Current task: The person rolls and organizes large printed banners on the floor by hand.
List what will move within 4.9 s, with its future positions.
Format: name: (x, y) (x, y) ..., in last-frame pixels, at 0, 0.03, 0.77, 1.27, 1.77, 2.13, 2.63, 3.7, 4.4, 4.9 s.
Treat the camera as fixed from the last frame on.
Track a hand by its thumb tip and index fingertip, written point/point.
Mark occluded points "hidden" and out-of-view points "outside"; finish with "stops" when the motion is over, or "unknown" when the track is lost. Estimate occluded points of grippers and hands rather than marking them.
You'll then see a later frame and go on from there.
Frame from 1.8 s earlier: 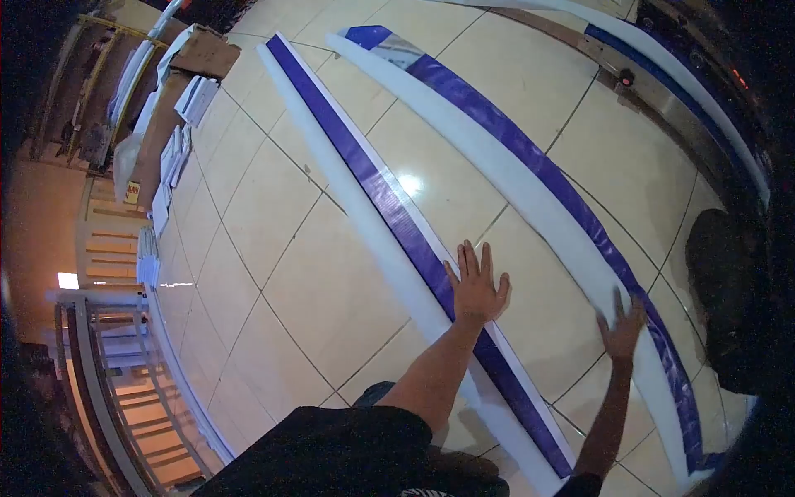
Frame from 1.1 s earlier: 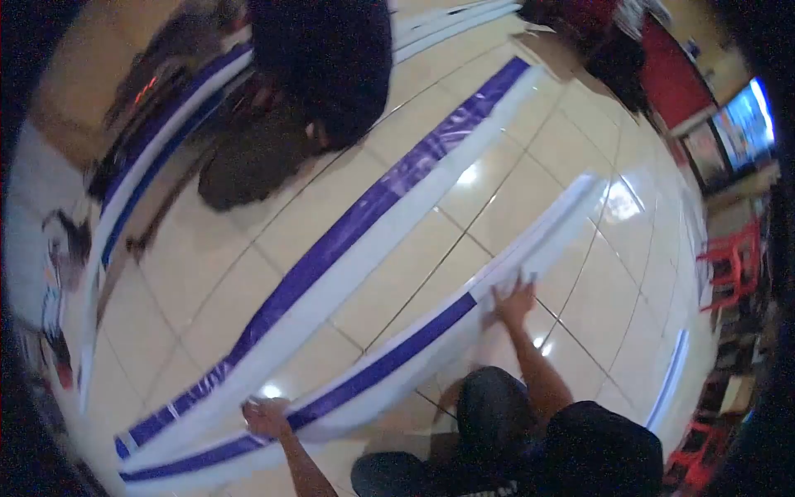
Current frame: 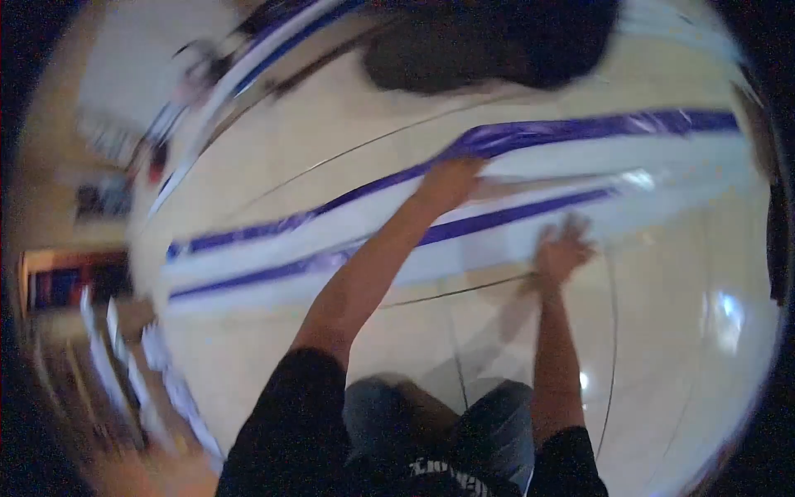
loose purple and white printed banner: (435, 174) (420, 183) (427, 323) (413, 266) (376, 262) (421, 329) (398, 368) (611, 338) stops
neatly folded white banner with purple stripe: (478, 234) (478, 234) (478, 234) (478, 234) (478, 234) (478, 234) (478, 234) (431, 253) (488, 162) (487, 149)
left hand: (477, 186)/(478, 165) (468, 179)/(471, 156) (388, 386)/(403, 369) (314, 284)/(302, 282) (270, 283)/(272, 279) (298, 355)/(308, 339) (237, 379)/(241, 374) (262, 320)/(252, 305) (492, 195)/(504, 172) (450, 210)/(454, 179)
right hand: (551, 227)/(574, 213) (551, 226)/(574, 212) (665, 230)/(657, 220) (677, 313)/(697, 315) (572, 297)/(582, 274) (614, 334)/(621, 319) (553, 328)/(573, 304) (420, 310)/(437, 281) (548, 290)/(572, 270) (550, 287)/(571, 267)

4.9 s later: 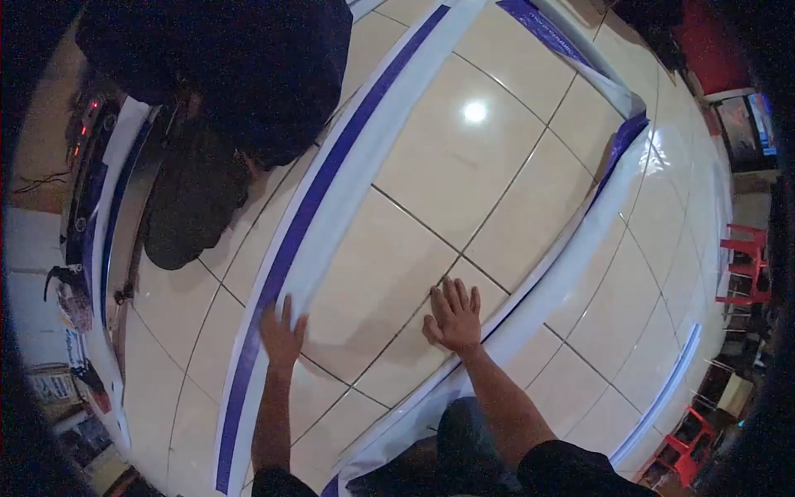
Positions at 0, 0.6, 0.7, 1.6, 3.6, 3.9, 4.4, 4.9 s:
loose purple and white printed banner: (522, 311) (522, 311) (522, 311) (522, 311) (430, 430) (462, 441) (429, 426) (419, 459)
neatly folded white banner with purple stripe: (311, 217) (312, 187) (309, 193) (244, 245) stops
left hand: (305, 315)/(288, 291) (351, 182)/(340, 156) (336, 211)/(318, 185) (334, 488)/(318, 492) (376, 480)/(367, 482) outside (374, 496)/(368, 495) outside
right hand: (429, 317)/(437, 288) (426, 319)/(434, 288) (428, 317)/(434, 288) (431, 313)/(436, 293) (501, 435)/(493, 431) (532, 399)/(542, 382) (468, 410)/(468, 400) (531, 381)/(529, 370)

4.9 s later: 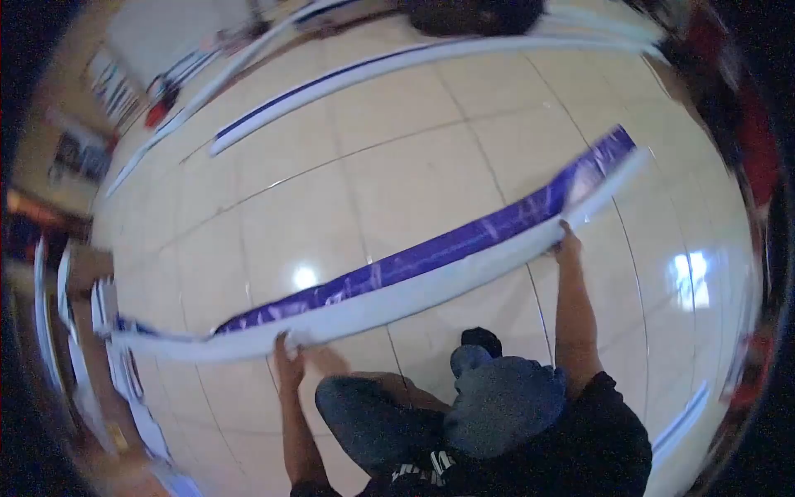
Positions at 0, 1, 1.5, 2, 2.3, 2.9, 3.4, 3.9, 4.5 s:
loose purple and white printed banner: (397, 286) (330, 320) (240, 420) (208, 391) (219, 363) hidden hidden (565, 252) (415, 296)
left hand: (300, 346)/(286, 332) (439, 338)/(445, 310) unknown
right hand: (561, 220)/(559, 224) (611, 194)/(614, 191) (585, 14)/outside (447, 309)/(459, 271) (487, 293)/(499, 266) unknown

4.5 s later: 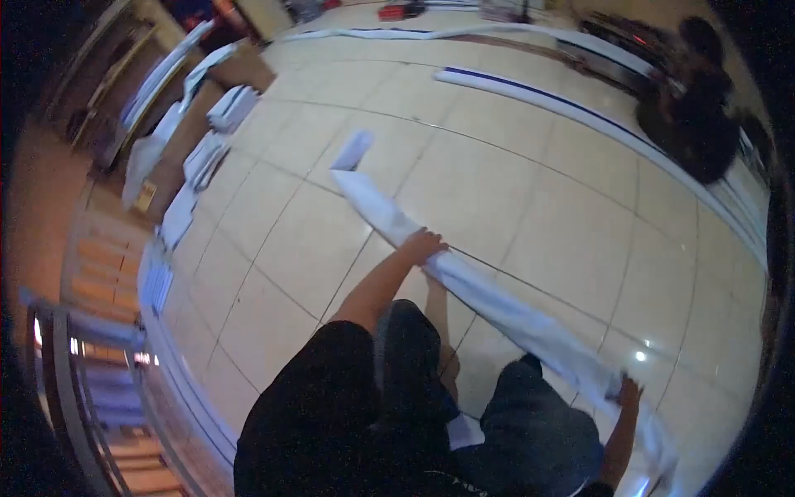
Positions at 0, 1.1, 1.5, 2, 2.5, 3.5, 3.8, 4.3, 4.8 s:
loose purple and white printed banner: (509, 311) (524, 327) (527, 321) (553, 340) (556, 317) (580, 348) (513, 395) (482, 288) (480, 262)
left hand: (427, 261)/(448, 245) (410, 196)/(392, 183) (404, 183)/(391, 186) (426, 195)/(423, 195) (462, 240)/(454, 229) (560, 283)/(567, 279) (406, 142)/(408, 130) (457, 221)/(446, 208) (501, 216)/(487, 197)
right hand: (607, 397)/(628, 365) (620, 392)/(623, 384) (591, 382)/(611, 355) (636, 392)/(644, 376) (637, 399)/(645, 384) (627, 373)/(641, 357) (616, 405)/(639, 387) (574, 425)/(581, 409) (614, 424)/(620, 421)

